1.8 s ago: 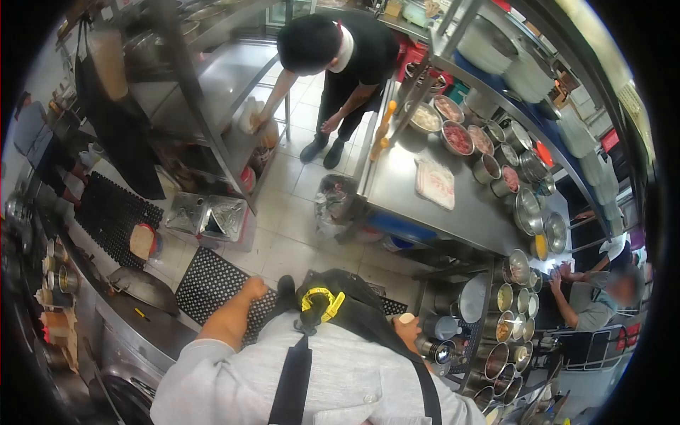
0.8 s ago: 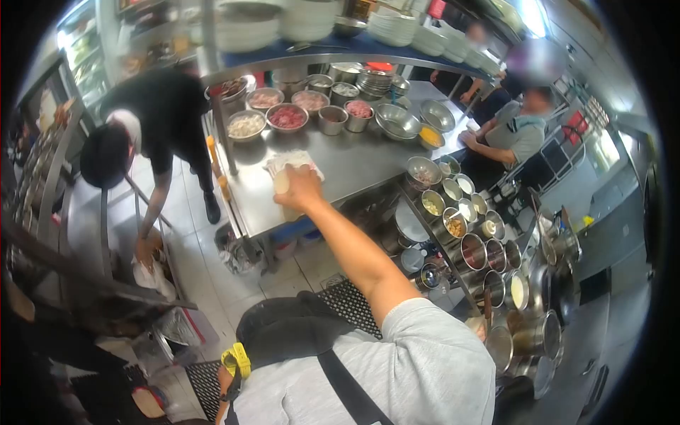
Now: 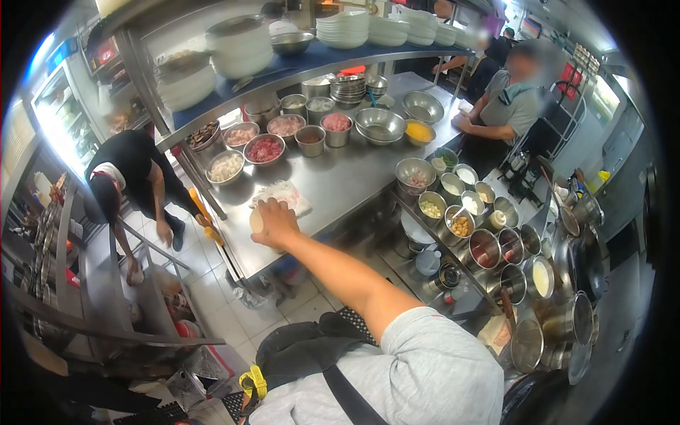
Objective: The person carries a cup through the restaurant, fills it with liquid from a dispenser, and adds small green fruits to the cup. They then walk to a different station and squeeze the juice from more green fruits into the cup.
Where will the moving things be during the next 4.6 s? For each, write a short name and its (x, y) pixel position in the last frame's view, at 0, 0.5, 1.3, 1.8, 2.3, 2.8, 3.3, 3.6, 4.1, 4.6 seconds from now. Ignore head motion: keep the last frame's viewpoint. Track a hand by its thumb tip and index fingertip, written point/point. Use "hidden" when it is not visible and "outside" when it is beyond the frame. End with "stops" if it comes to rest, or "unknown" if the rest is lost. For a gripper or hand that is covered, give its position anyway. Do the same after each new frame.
cream tumbler cup: (262, 226) (261, 233) (264, 238) (234, 246) (154, 247) (149, 212) (149, 175) (147, 158) (166, 130) (191, 113)
cream tumbler lid: (257, 220) (255, 221) (261, 218) (239, 228) (161, 237) (155, 207) (154, 172) (151, 156) (171, 129) (193, 115)
left hand: (264, 367)/(263, 371) (266, 388)/(263, 388) (260, 392)/(259, 392) (234, 404)/(238, 408) (201, 370)/(202, 373) (169, 306)/(169, 308) (166, 260)/(166, 259) (163, 222)/(164, 224) (165, 180)/(165, 182) (175, 173)/(175, 175)
right hand: (257, 237)/(263, 202) (247, 241)/(258, 205) (252, 236)/(256, 200) (237, 244)/(230, 206) (161, 251)/(156, 222) (153, 218)/(153, 193) (150, 182)/(157, 160) (147, 165)/(156, 145) (165, 134)/(177, 120) (188, 118)/(202, 109)

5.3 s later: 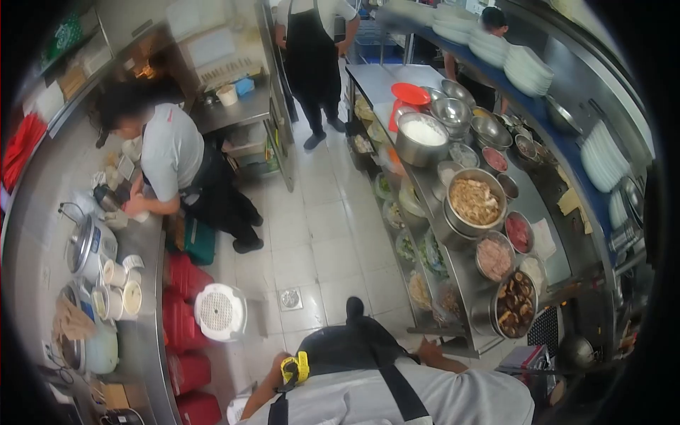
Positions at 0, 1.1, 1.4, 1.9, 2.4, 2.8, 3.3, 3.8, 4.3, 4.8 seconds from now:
cream tumbler cup: hidden hidden hidden (337, 124) (344, 60) (357, 60) (341, 51) (317, 46) stops
cream tumbler lid: hidden hidden hidden (344, 121) (353, 59) (364, 57) (348, 47) (321, 45) (310, 53) (313, 47)
left hand: (295, 360)/(292, 360) (272, 265)/(269, 270) (263, 197)/(259, 202) (285, 126)/(284, 128) (289, 114)/(288, 116) (305, 98)/(304, 100) (303, 85)/(302, 87) (292, 103)/(290, 107) (295, 100)/(295, 103) (294, 85)/(293, 88)
right hand: (411, 357)/(428, 339) (356, 192)/(369, 181) (359, 179)/(378, 178) (338, 126)/(349, 114) (346, 62)/(358, 54) (358, 61)/(369, 51) (343, 52)/(351, 43) (320, 48)/(320, 42) (312, 55)/(309, 51) (313, 49)/(311, 46)

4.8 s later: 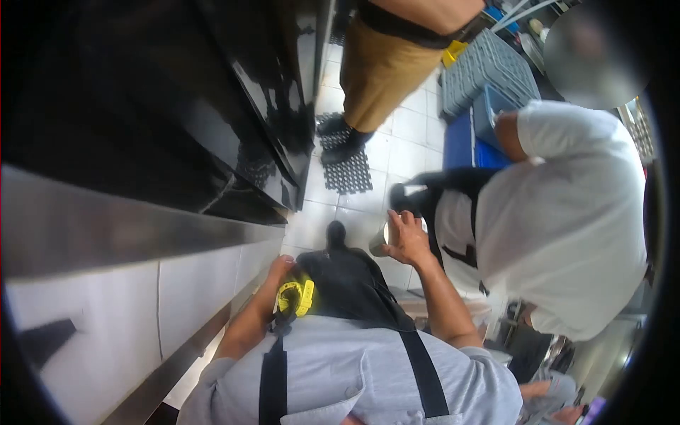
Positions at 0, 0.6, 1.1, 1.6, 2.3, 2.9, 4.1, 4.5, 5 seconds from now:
cream tumbler cup: (384, 240) (388, 135) (357, 56) (310, 9) outside (255, 20) hidden (112, 63) (95, 82)
cream tumbler lid: (391, 232) (391, 126) (371, 51) (318, 1) outside (250, 16) hidden (110, 59) (92, 80)
black strip curtain: (170, 96) (169, 56) (187, 31) (93, 77) (283, 13) hidden hidden hidden hidden
left hand: (294, 263)/(292, 260) (285, 106)/(253, 89) outside outside (194, 79)/(185, 87) (241, 116)/(243, 118) (128, 114)/(131, 118) (104, 101)/(106, 104) (91, 140)/(94, 143)
right hand: (385, 249)/(393, 211) (392, 141)/(388, 109) (373, 65)/(356, 30) (266, 49)/(244, 28) outside (249, 20)/(253, 15) (151, 46)/(154, 44) (110, 61)/(110, 58) (104, 70)/(108, 65)

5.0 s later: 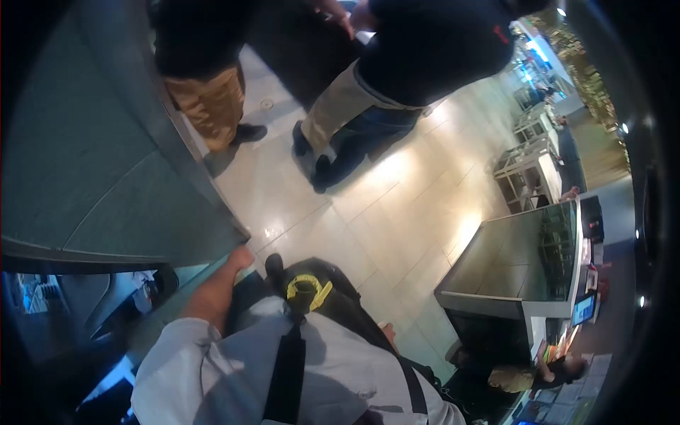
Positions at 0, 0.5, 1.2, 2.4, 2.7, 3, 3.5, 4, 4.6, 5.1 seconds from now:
cream tumbler cup: (370, 297) (374, 249) (366, 186) hidden hidden hidden hidden hidden hidden hidden
cream tumbler lid: (382, 291) (379, 241) (367, 178) hidden hidden hidden hidden hidden hidden hidden
left hand: (251, 259)/(248, 259) (253, 244)/(251, 250) (280, 216)/(277, 219) (240, 161)/(236, 164) (235, 165)/(232, 167) (255, 126)/(253, 129) (239, 103)/(238, 106) (250, 84)/(247, 89) (265, 71)/(265, 73) (239, 39)/(236, 43)
right hand: (369, 326)/(385, 325) (369, 247)/(388, 235) (362, 186)/(374, 171) (347, 184)/(355, 181) (346, 139)/(351, 141) (387, 31)/(381, 26) (404, 8)/(403, 2) outside outside outside

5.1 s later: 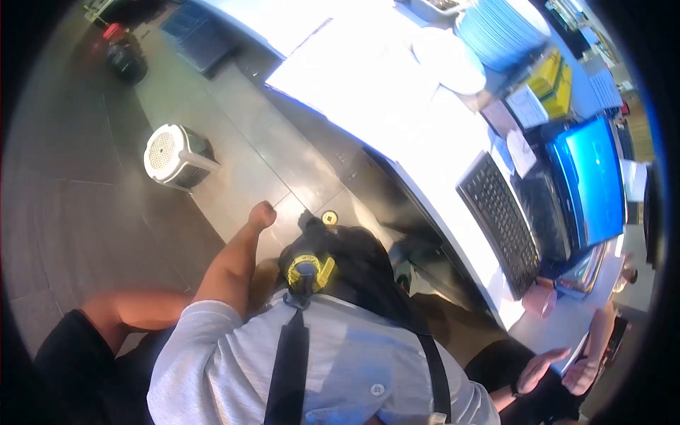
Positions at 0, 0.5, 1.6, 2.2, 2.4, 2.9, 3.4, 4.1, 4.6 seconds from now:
cream tumbler cup: hidden hidden (236, 79) outside outside outside outside outside outside
cream tumbler lid: hidden hidden (237, 75) outside outside outside outside outside outside
left hand: (273, 212)/(271, 214) (261, 214)/(256, 217) (167, 172)/(168, 177) (153, 99)/(154, 103) (153, 89)/(153, 93) (144, 46)/(144, 49) outside outside outside
right hand: (561, 341)/(568, 331) (428, 214)/(439, 204) (229, 84)/(245, 66) outside outside outside outside outside outside

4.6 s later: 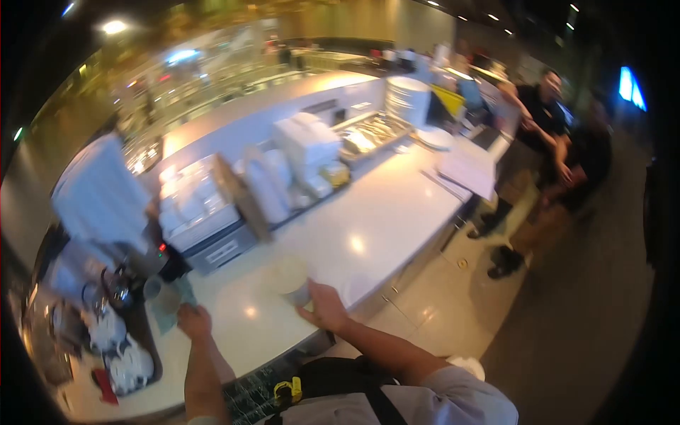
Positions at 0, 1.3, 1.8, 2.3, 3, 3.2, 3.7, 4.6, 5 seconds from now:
cream tumbler cup: (292, 283) (289, 283) (292, 283) (219, 336) (165, 352) (181, 355) (174, 358) (167, 351) (162, 340)
cream tumbler lid: (288, 273) (283, 274) (286, 270) (216, 326) (160, 343) (140, 358) (147, 352) (131, 328) (272, 319)
green cloth: (172, 305) (208, 304) (203, 308) stops
clear plastic measuring cup: (161, 294) (196, 291) stops
left hand: (199, 307)/(186, 306) (243, 305)/(228, 300) (223, 347)/(212, 339) (222, 360)/(200, 341) (184, 364)/(164, 352) (192, 359)/(177, 350) (188, 366)/(166, 354) (186, 367)/(162, 355) (179, 355)/(155, 344)
right hand: (300, 308)/(308, 281) (300, 310)/(310, 280) (292, 315)/(302, 284) (225, 362)/(232, 336) (158, 364)/(156, 340) (140, 373)/(133, 347) (150, 372)/(143, 347) (138, 346)/(124, 308) (258, 325)/(278, 301)

